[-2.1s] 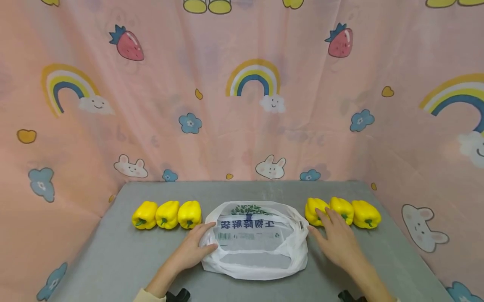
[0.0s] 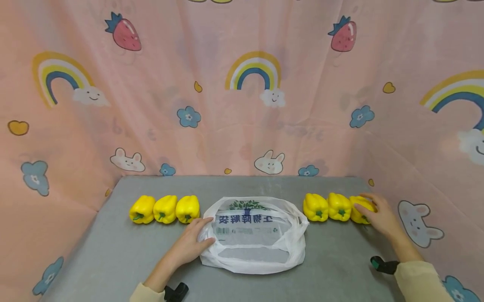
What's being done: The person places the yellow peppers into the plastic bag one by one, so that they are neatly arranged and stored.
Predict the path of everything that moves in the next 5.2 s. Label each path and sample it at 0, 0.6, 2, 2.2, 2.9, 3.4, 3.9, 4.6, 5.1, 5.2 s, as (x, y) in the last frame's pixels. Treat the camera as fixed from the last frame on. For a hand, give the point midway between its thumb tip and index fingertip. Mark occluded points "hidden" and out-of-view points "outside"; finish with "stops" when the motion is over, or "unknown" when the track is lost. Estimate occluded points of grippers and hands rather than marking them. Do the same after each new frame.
yellow bell pepper: (362, 209) (364, 210) (357, 199) (350, 197) (325, 197) (304, 198) (281, 202) (251, 210) (237, 213) (236, 214)
right hand: (362, 198) (365, 201) (357, 194) (351, 193) (326, 193) (306, 194) (282, 198) (252, 206) (239, 208) (237, 208)

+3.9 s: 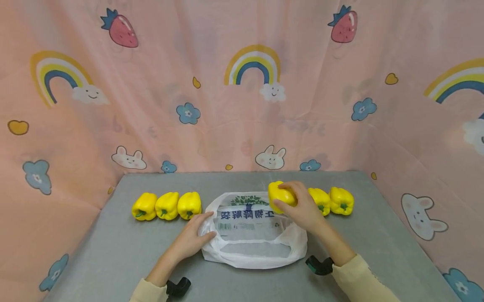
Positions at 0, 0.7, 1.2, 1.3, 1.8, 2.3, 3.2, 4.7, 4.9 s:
yellow bell pepper: (281, 197) (252, 205) (238, 209) (237, 210) (232, 211) stops
right hand: (283, 193) (253, 201) (240, 204) (238, 204) (234, 204) (234, 205) (248, 200) (321, 174) (330, 173)

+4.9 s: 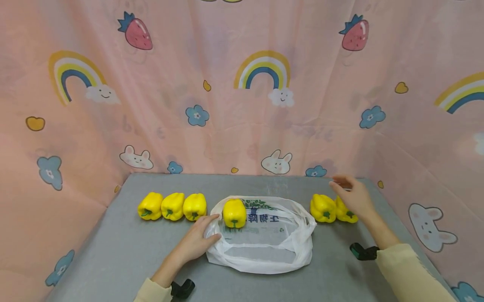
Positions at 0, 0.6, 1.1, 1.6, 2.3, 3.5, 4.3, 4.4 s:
yellow bell pepper: (346, 211) (346, 211) (346, 211) (348, 210) (348, 206) (337, 192) (314, 189) (310, 190)
right hand: (337, 179) (353, 187) (351, 195) (350, 199) (352, 195) (340, 183) (318, 181) (314, 181)

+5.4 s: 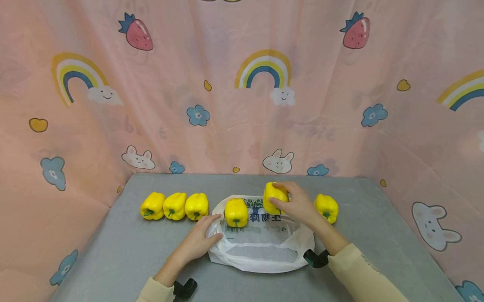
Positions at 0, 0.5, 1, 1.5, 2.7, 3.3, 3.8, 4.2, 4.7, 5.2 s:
yellow bell pepper: (276, 198) (264, 206) (259, 211) stops
right hand: (278, 192) (266, 198) (260, 204) (260, 204) (303, 190) (326, 190) (331, 193) (330, 197) stops

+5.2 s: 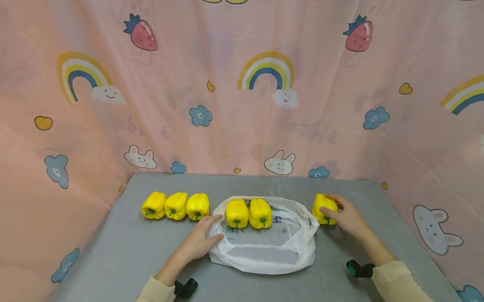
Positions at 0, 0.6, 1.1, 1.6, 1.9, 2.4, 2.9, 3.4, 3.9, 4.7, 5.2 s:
yellow bell pepper: (325, 209) (325, 200) (319, 197) (308, 198) (299, 202) (287, 208) (284, 212) stops
right hand: (328, 201) (329, 191) (324, 189) (312, 191) (303, 195) (291, 202) (286, 205) (286, 205) (289, 205) (305, 208) (306, 216)

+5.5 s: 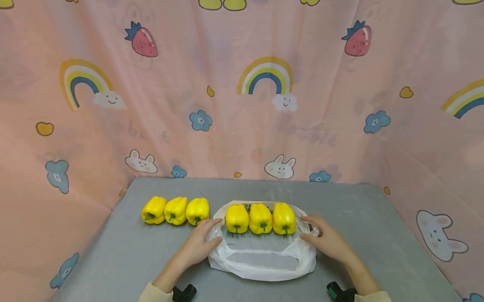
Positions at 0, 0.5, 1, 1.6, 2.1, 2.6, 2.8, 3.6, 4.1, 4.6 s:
yellow bell pepper: (197, 211) (197, 211) (197, 211) (197, 211) (199, 211) (204, 212) (205, 212) (206, 209) (206, 203) (215, 204)
left hand: (229, 227) (224, 222) (220, 218) (207, 206) (208, 202) (215, 206) (217, 206) (218, 206) (219, 201) (227, 202)

